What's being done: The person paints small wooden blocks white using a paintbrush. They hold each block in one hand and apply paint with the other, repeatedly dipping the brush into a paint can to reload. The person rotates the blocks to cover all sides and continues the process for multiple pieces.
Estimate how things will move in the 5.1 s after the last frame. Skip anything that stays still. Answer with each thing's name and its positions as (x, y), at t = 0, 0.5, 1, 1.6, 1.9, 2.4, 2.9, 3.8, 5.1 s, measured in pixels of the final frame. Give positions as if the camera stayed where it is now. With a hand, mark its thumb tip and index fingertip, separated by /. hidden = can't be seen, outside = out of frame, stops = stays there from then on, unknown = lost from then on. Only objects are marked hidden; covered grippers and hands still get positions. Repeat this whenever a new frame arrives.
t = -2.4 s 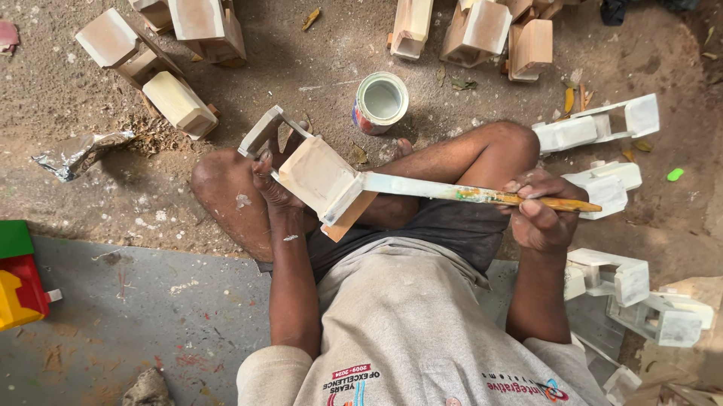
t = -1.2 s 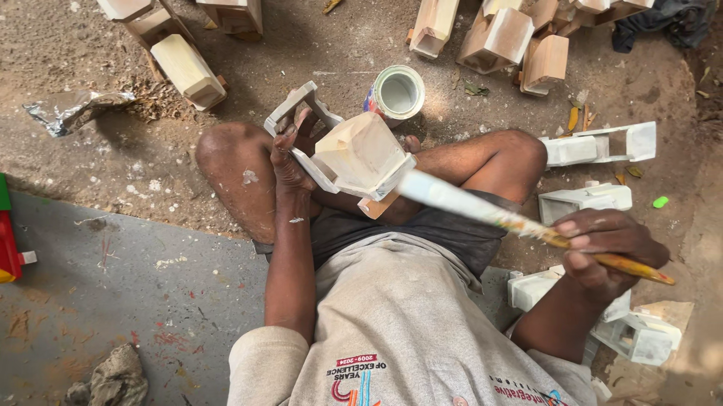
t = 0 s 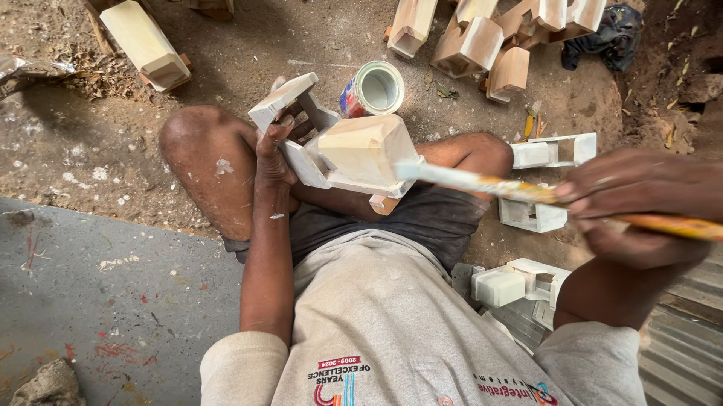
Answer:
partly painted wooden toy truck: (337, 144) (339, 148) (335, 147) (339, 146) (337, 145) (340, 133) (350, 114) (348, 129) (339, 144)
paintbrush with yellow handle: (554, 197) (573, 155) (554, 143) (538, 122) (529, 111) (464, 68) (414, 62) (476, 83) (496, 195)
left hand: (286, 102)/(285, 56) (290, 103)/(287, 51) (293, 97)/(292, 51) (300, 94)/(291, 44) (299, 92)/(289, 42) (303, 79)/(306, 26) (318, 53)/(318, 10) (313, 74)/(313, 26) (302, 93)/(304, 48)
right hand: (592, 221)/(593, 206) (606, 162)/(612, 149) (593, 133)/(599, 126) (582, 90)/(573, 103) (577, 79)/(563, 89) (468, 43)/(465, 44) (387, 35)/(393, 38) (488, 51)/(484, 62) (538, 209)/(545, 203)

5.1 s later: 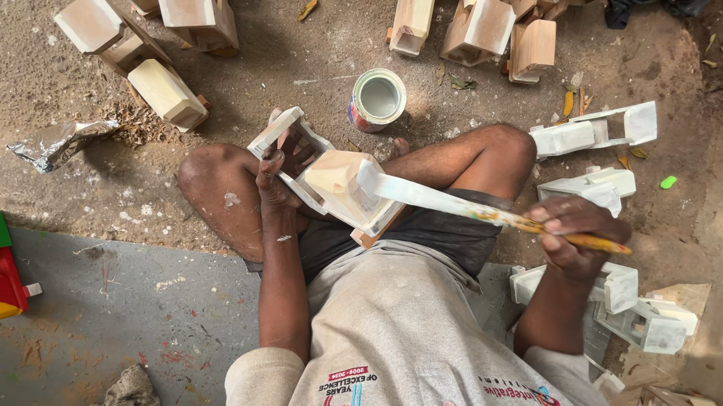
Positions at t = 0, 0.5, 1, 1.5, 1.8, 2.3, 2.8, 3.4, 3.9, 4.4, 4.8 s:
paintbrush with yellow handle: (495, 215) (505, 202) (495, 180) (485, 192) (471, 186) (471, 193) (484, 176) (518, 218) (520, 222) (525, 233) (525, 262)
left hand: (278, 142)/(286, 90) (279, 143)/(288, 88) (279, 141)/(287, 82) (275, 141)/(283, 75) (276, 141)/(285, 74) (278, 137)/(286, 70) (272, 139)/(290, 71) (275, 145)/(284, 78) (279, 149)/(292, 93) (279, 155)/(285, 99) (278, 156)/(293, 114)
right hand: (543, 229)/(550, 222) (555, 209)/(562, 201) (547, 184)/(549, 175) (532, 183)/(531, 177) (518, 180)/(518, 169) (511, 180)/(510, 168) (527, 168)/(521, 157) (561, 224)/(563, 209) (581, 228)/(575, 214) (589, 248)/(572, 236) (584, 293)/(565, 277)

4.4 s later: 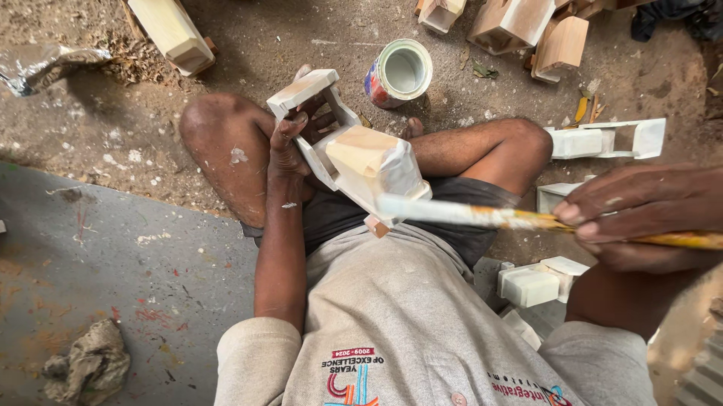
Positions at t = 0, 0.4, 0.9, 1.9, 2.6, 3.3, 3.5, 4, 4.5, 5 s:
paintbrush with yellow handle: (548, 222) (553, 249) (579, 239) (588, 175) (566, 134) (607, 119) (587, 136) (596, 162) (596, 180) (603, 137)
left hand: (306, 103)/(315, 44) (302, 105)/(318, 64) (311, 118)/(314, 62) (310, 114)/(316, 54) (316, 107)/(317, 52) (314, 108)/(316, 57) (314, 109)/(318, 57) (311, 111)/(313, 58) (314, 111)/(318, 58) (315, 110)/(320, 56)
right hand: (612, 244)/(601, 229) (610, 286)/(597, 267) (620, 263)/(620, 235) (660, 178)/(651, 164) (636, 95)/(627, 115) (691, 76)/(678, 108) (657, 99)/(651, 115) (677, 136)/(654, 135) (654, 170)/(646, 178) (652, 127)/(655, 121)

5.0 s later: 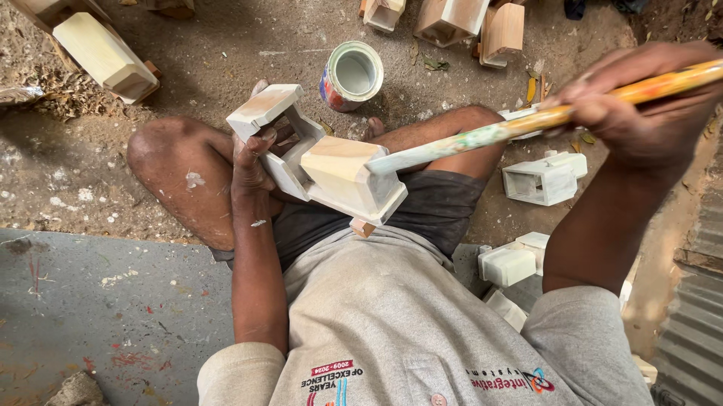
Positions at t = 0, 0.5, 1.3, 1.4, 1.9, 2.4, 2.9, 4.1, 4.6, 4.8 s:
partly painted wooden toy truck: (316, 159) (318, 156) (312, 155) (313, 156) (313, 157) (303, 152) (328, 166) (365, 182) (350, 152) (314, 108)
paintbrush with yellow handle: (542, 120) (542, 107) (526, 138) (498, 142) (535, 128) (481, 97) (456, 86) (468, 105) (449, 51) (452, 40)
left hand: (269, 125)/(269, 70) (270, 117)/(266, 67) (267, 114)/(267, 67) (268, 117)/(266, 67) (269, 118)/(263, 68) (243, 145)/(237, 89) (286, 201)/(173, 138) (236, 216)/(252, 164) (221, 162)/(239, 113) (187, 144)/(178, 108)
right hand: (582, 106)/(584, 100) (584, 69)/(583, 74) (583, 105)/(571, 112) (554, 111)/(546, 118) (591, 94)/(580, 110) (526, 151)/(526, 137) (475, 144)/(460, 126) (497, 147)/(486, 128) (480, 84)/(470, 61) (476, 63)/(472, 40)

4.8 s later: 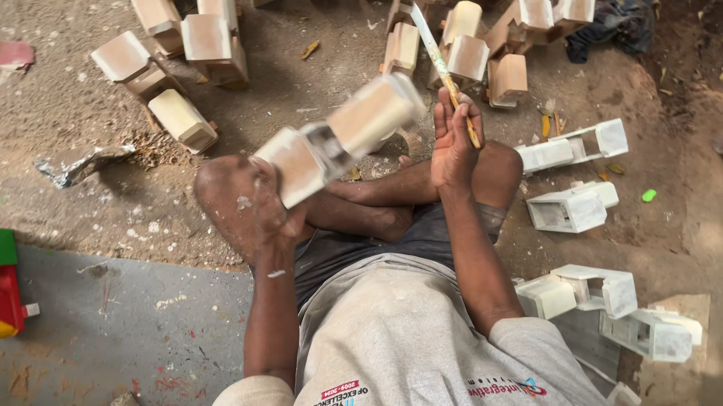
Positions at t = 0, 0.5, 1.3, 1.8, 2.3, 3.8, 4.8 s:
partly painted wooden toy truck: (337, 141) (299, 87) (316, 78) (309, 77) (305, 71) (312, 116) (338, 162)
paintbrush with yellow handle: (445, 74) (441, 111) (407, 104) (387, 88) (394, 90) (459, 147) (480, 164)
left hand: (234, 169)/(230, 148) (250, 86)/(273, 89) (284, 47)/(295, 54) (271, 36)/(281, 74) (265, 29)/(286, 60) (249, 111)/(247, 132) (277, 156)/(277, 157)
right hand: (467, 89)/(463, 73) (457, 112)/(461, 102) (403, 86)/(409, 83) (367, 67)/(372, 63) (378, 72)/(382, 70) (491, 158)/(501, 147) (507, 166)/(523, 155)

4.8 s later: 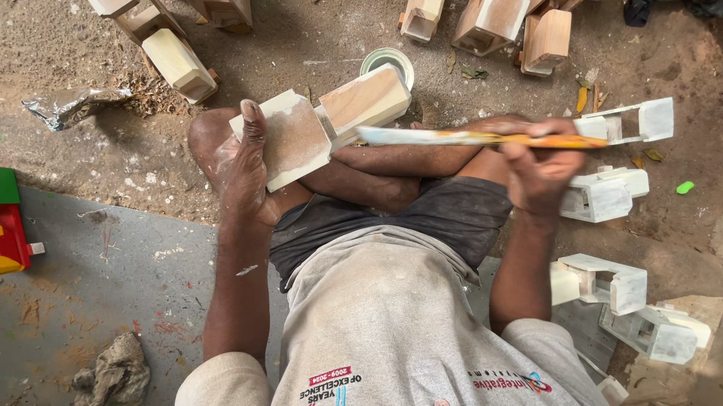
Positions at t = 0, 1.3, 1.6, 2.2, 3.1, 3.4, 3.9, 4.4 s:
partly painted wooden toy truck: (322, 124) (327, 136) (332, 140) (336, 149) (332, 144) (329, 143) (312, 126) (315, 124)
paintbrush with yellow handle: (481, 139) (531, 109) (516, 101) (496, 101) (538, 118) (513, 129) (438, 175) (412, 193)
left hand: (249, 112)/(257, 113) (262, 122)/(269, 114) (266, 123)/(269, 106) (276, 136)/(270, 121) (265, 132)/(277, 135) (258, 132)/(281, 137) (233, 121)/(257, 116) (232, 121)/(251, 113)
right hand: (511, 143)/(532, 132) (551, 101)/(580, 88) (540, 97)/(572, 82) (525, 72)/(559, 66) (568, 101)/(606, 104) (554, 118)/(592, 118) (429, 198)/(451, 197) (395, 215)/(419, 208)

